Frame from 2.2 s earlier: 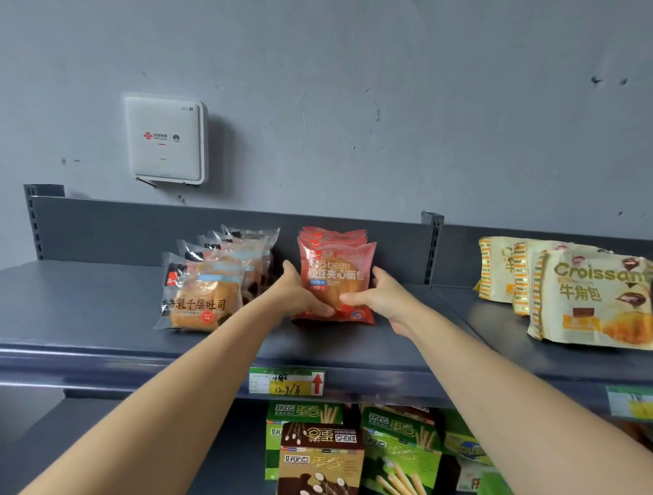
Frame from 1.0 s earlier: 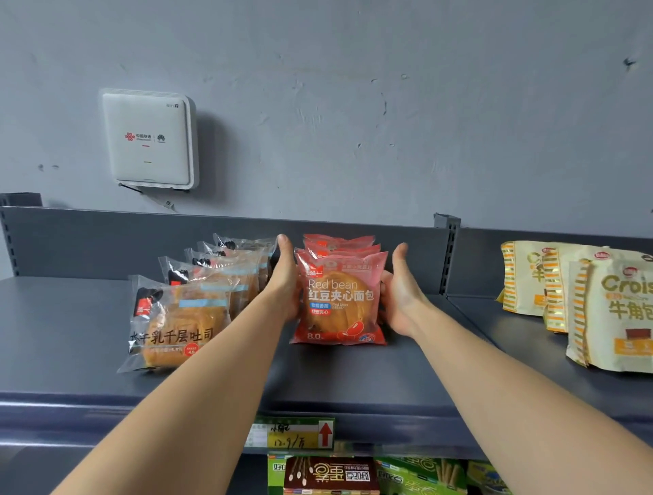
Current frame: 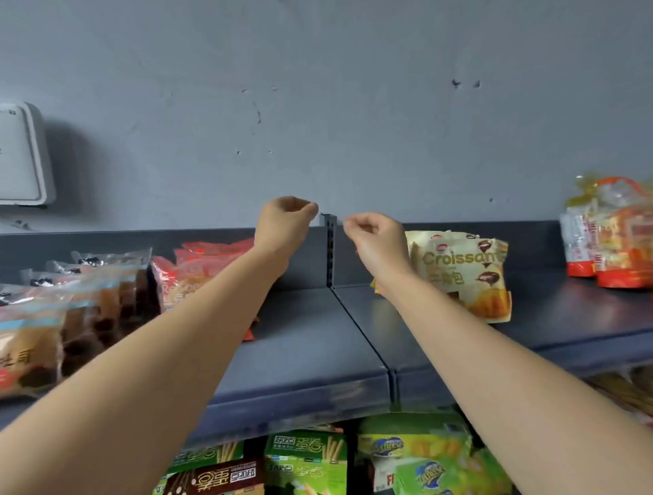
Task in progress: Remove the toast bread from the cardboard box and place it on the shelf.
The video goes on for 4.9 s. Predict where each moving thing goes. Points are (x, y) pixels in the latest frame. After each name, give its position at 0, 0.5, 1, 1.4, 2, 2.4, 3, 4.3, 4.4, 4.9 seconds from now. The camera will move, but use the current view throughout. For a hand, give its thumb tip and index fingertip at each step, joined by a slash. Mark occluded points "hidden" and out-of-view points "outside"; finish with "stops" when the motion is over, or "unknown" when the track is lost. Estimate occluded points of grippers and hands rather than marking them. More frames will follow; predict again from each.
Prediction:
cream croissant packet: (459, 280) (453, 282) (448, 280) (434, 280) (426, 284) (417, 285) (399, 279) stops
left hand: (314, 201)/(316, 207) (454, 299)/(447, 277) (466, 309)/(439, 271) (442, 316)/(425, 277) (383, 232)/(420, 256) (375, 236)/(411, 256) (379, 215)/(393, 249) (651, 260)/(652, 266) outside outside
right hand: (345, 219)/(342, 223) (484, 268)/(500, 256) (475, 275)/(467, 262) (473, 297)/(463, 266) (502, 230)/(454, 253) (485, 230)/(441, 255) (494, 227)/(456, 250) outside outside outside

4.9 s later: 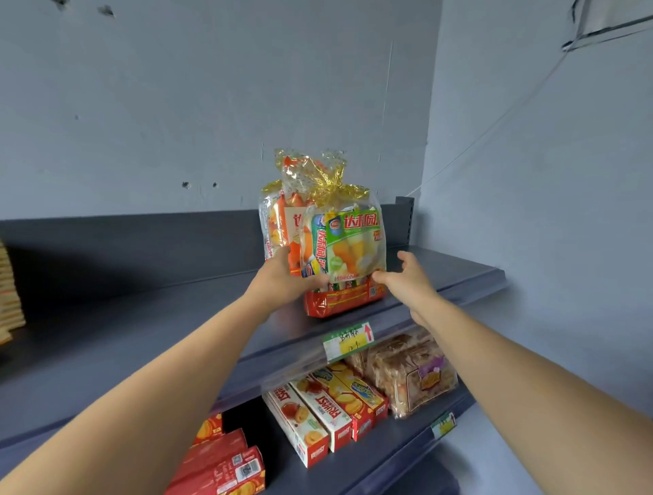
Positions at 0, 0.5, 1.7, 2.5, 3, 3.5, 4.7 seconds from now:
green-label pie bag with gold tie: (344, 252) (327, 252) (315, 261) (317, 260) (314, 255) (309, 251) (322, 249)
left hand: (332, 276)/(292, 244) (313, 286)/(309, 259) (256, 204)/(273, 244) (245, 207)/(280, 231) (259, 208)/(292, 233) (267, 213)/(304, 230) (322, 264)/(284, 231)
right hand: (373, 273)/(398, 251) (369, 250)/(363, 255) (348, 218)/(341, 231) (339, 230)/(346, 242) (363, 209)/(334, 224) (367, 211)/(331, 227) (358, 267)/(361, 250)

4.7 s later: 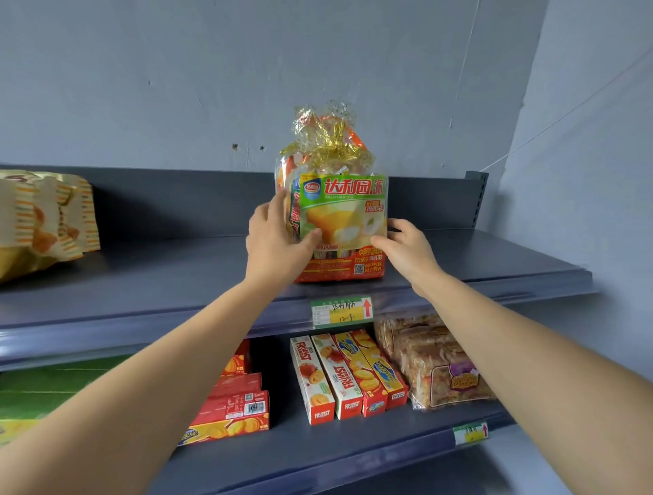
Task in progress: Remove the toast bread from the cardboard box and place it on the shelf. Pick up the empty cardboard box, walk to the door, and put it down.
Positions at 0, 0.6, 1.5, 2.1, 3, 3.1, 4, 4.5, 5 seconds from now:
left hand: (319, 228)/(287, 190) (363, 303)/(365, 286) outside unknown
right hand: (370, 238)/(382, 222) (396, 283)/(406, 265) outside unknown

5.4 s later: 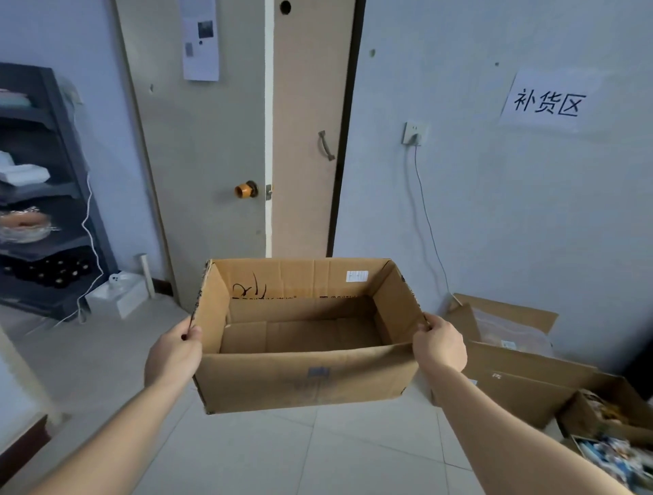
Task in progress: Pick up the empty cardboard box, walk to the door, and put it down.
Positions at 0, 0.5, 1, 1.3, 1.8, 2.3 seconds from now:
empty open cardboard box: (308, 334) (337, 272) (337, 272) (338, 284) (333, 326) (325, 347)
left hand: (194, 324)/(191, 315) (262, 275)/(257, 273) (284, 280)/(278, 281) (295, 297)/(287, 296) (300, 338)/(296, 338) (304, 362)/(293, 364)
right hand: (427, 326)/(416, 318) (410, 271)/(405, 268) (393, 274)/(388, 274) (387, 288)/(382, 286) (373, 330)/(368, 326) (361, 353)/(361, 349)

